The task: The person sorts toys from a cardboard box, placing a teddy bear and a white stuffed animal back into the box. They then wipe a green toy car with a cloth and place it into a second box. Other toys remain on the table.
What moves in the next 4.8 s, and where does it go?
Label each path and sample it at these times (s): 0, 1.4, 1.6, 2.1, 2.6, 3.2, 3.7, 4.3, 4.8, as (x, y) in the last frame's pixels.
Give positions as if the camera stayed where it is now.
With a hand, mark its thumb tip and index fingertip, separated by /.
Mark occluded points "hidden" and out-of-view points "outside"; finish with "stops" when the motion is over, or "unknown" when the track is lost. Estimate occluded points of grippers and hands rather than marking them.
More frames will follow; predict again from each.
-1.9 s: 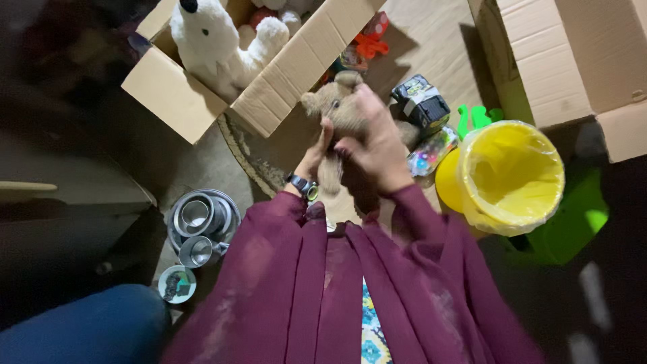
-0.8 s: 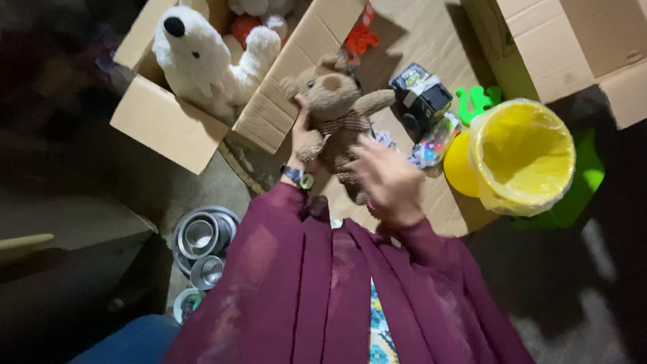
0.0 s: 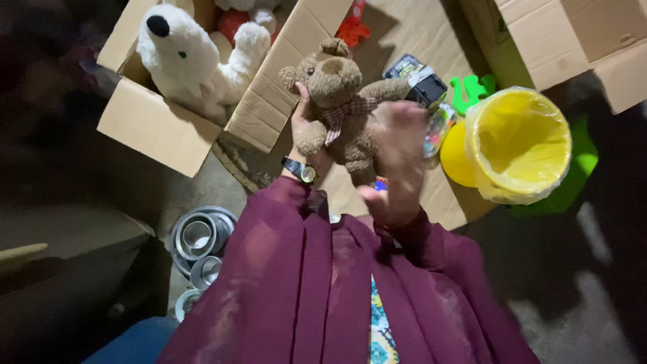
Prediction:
brown teddy bear: (346, 116) (343, 104) (346, 108) (364, 108) (352, 111) (396, 133) (363, 97) (314, 54) outside
cardboard box of stuffed toys: (217, 66) (217, 66) (217, 66) (217, 66) (217, 66) (217, 66) (217, 66) (217, 66) (168, 1)
left hand: (297, 87)/(337, 74) (288, 79)/(315, 66) (294, 81)/(324, 69) (338, 121)/(345, 115) (347, 121)/(349, 117) (394, 139)/(397, 136) (361, 119)/(369, 117) (291, 71)/(299, 54) (254, 33)/(229, 14)
right hand: (352, 177)/(370, 113) (348, 160)/(384, 104) (353, 150)/(400, 98) (353, 144)/(374, 120) (400, 148)/(434, 98) (431, 111)/(450, 64) (402, 97)/(414, 53) (356, 55)/(340, 30) outside

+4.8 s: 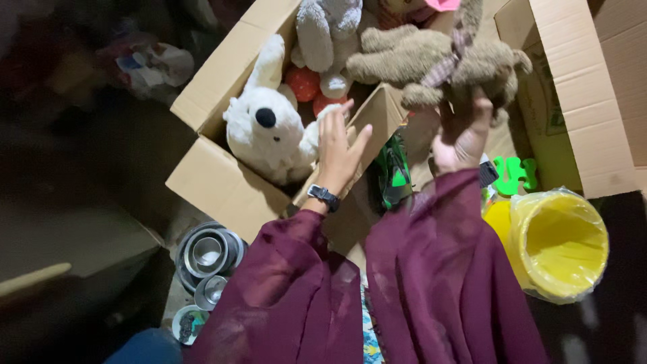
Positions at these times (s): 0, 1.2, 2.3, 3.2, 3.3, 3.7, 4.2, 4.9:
brown teddy bear: (445, 63) (370, 75) (367, 72) (351, 82) (347, 86) (322, 94) (302, 100) (297, 98)
left hand: (371, 126)/(351, 98) (368, 154)/(362, 123) (368, 153)/(359, 121) (346, 149)/(347, 132) (343, 152)/(347, 128) (334, 161)/(330, 147) (338, 162)/(317, 126) (336, 164)/(329, 155)
right hand: (483, 102)/(475, 88) (386, 73)/(422, 63) (399, 70)/(401, 65) (382, 108)/(378, 90) (367, 101)/(366, 93) (323, 110)/(330, 98) (319, 119)/(318, 80) (311, 97)/(309, 85)

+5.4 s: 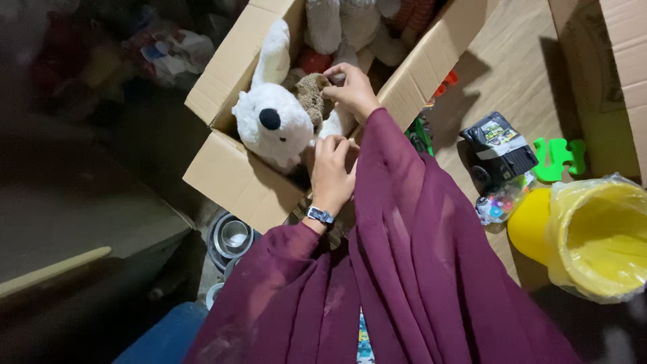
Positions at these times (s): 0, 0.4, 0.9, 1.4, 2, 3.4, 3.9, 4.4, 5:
blue and red rattle: hidden hidden hidden hidden outside outside (461, 304) (410, 265) (410, 265)
green and black toy car: (420, 136) (420, 136) (420, 136) (420, 136) (420, 136) (420, 136) (420, 136) (398, 173) (377, 208)
left hand: (361, 158)/(354, 148) (362, 151)/(351, 134) (369, 131)/(379, 110) (454, 218)/(465, 197) (467, 236)/(446, 191) (409, 234)/(403, 223) (401, 238)/(396, 228) (387, 194)/(376, 194) (350, 166)/(342, 163)
right hand: (328, 92)/(331, 78) (346, 67)/(348, 47) (410, 188)/(434, 134) (449, 274)/(469, 234) (479, 294)/(500, 262) (454, 271)/(468, 242) (448, 290)/(444, 271) (396, 211)/(430, 180) (392, 213)/(398, 203)

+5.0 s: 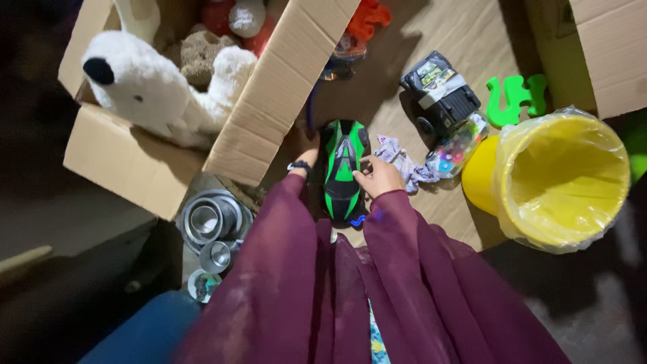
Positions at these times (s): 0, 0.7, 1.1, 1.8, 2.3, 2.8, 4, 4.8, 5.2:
curved blue plastic stick: (309, 111) (370, 116) (488, 180) (579, 235) (500, 221) (432, 192) (407, 165) (404, 164) (398, 164)
black toy monster truck: (440, 93) (440, 93) (440, 93) (440, 93) (440, 93) (457, 100) (469, 97) (432, 99) (436, 123)
clear toy with colorful gears: (456, 149) (456, 149) (456, 149) (456, 149) (456, 149) (456, 149) (436, 159) (406, 181) (406, 181)
left hand: (317, 131)/(310, 129) (358, 143)/(360, 153) (444, 219)/(449, 238) (526, 258)/(529, 260) (511, 237)/(518, 241) (444, 216)/(450, 216) (416, 180)/(425, 185) (412, 182)/(420, 187) (405, 180)/(413, 185)
right hand: (356, 175)/(363, 163) (384, 149)/(380, 145) (472, 205)/(451, 193) (589, 251)/(565, 232) (498, 245)/(489, 243) (461, 132)/(505, 93) (473, 135)/(504, 99) (445, 126)/(476, 100) (448, 151)/(477, 122)

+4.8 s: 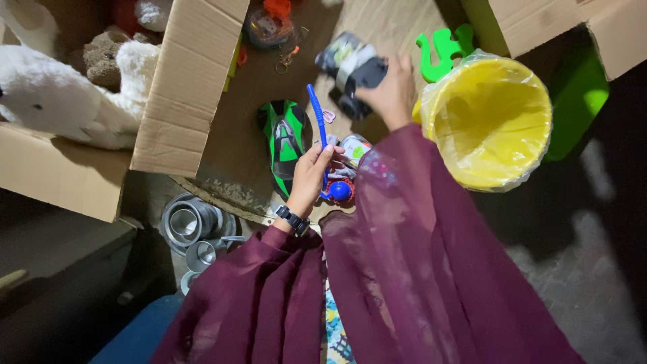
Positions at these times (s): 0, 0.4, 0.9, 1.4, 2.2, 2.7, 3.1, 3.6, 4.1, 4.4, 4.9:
curved blue plastic stick: (321, 131) (319, 135) (313, 138) (299, 142) (386, 140) (403, 143) (409, 145) (417, 147) (479, 121) (548, 113) (488, 117)
black toy monster truck: (353, 69) (362, 92) (392, 84) stops
pink hair clip: (328, 116) (328, 116) (330, 118) (325, 128) (466, 134) (491, 124) (477, 113) (463, 103) stops
left hand: (329, 147)/(341, 151) (325, 146)/(337, 151) (320, 151)/(332, 156) (314, 152)/(315, 146) (416, 176)/(431, 167) (444, 184)/(454, 175) (453, 184)/(464, 175) (458, 185)/(468, 181) (450, 182)/(459, 181) (447, 180)/(457, 178) (416, 178)/(427, 171)
right hand: (360, 90)/(382, 60) (369, 114)/(387, 81) (331, 124)/(330, 110) (328, 128)/(330, 126) (492, 165)/(491, 155) (531, 162)/(531, 153) (544, 160)/(573, 147) (515, 174)/(547, 141) (544, 157)/(550, 147) (551, 158)/(564, 143) (524, 153)/(622, 140)

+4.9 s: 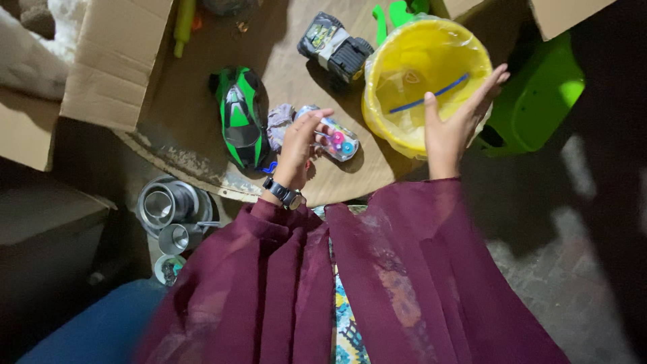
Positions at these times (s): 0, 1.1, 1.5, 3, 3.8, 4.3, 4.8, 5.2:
cardboard box of stuffed toys: (69, 56) (69, 56) (69, 56) (69, 56) (69, 56) (77, 37) (37, 14) (34, 14)
black toy monster truck: (335, 50) (264, 48) (249, 46) stops
flat green plastic animal shape: (398, 17) (398, 17) (398, 17) (251, 123) (171, 84) stops
left hand: (316, 116)/(331, 113) (240, 85)/(250, 79) (228, 90)/(236, 85) (244, 118)/(247, 110) (196, 105)/(200, 98) (107, 75)/(58, 23) (46, 11)/outside outside
right hand: (423, 96)/(499, 71) (287, 81)/(294, 41) (294, 30)/(312, 13) (271, 157)/(266, 139) (215, 58)/(214, 50) (203, 48)/(211, 38) (202, 47)/(202, 35) (218, 49)/(219, 38)

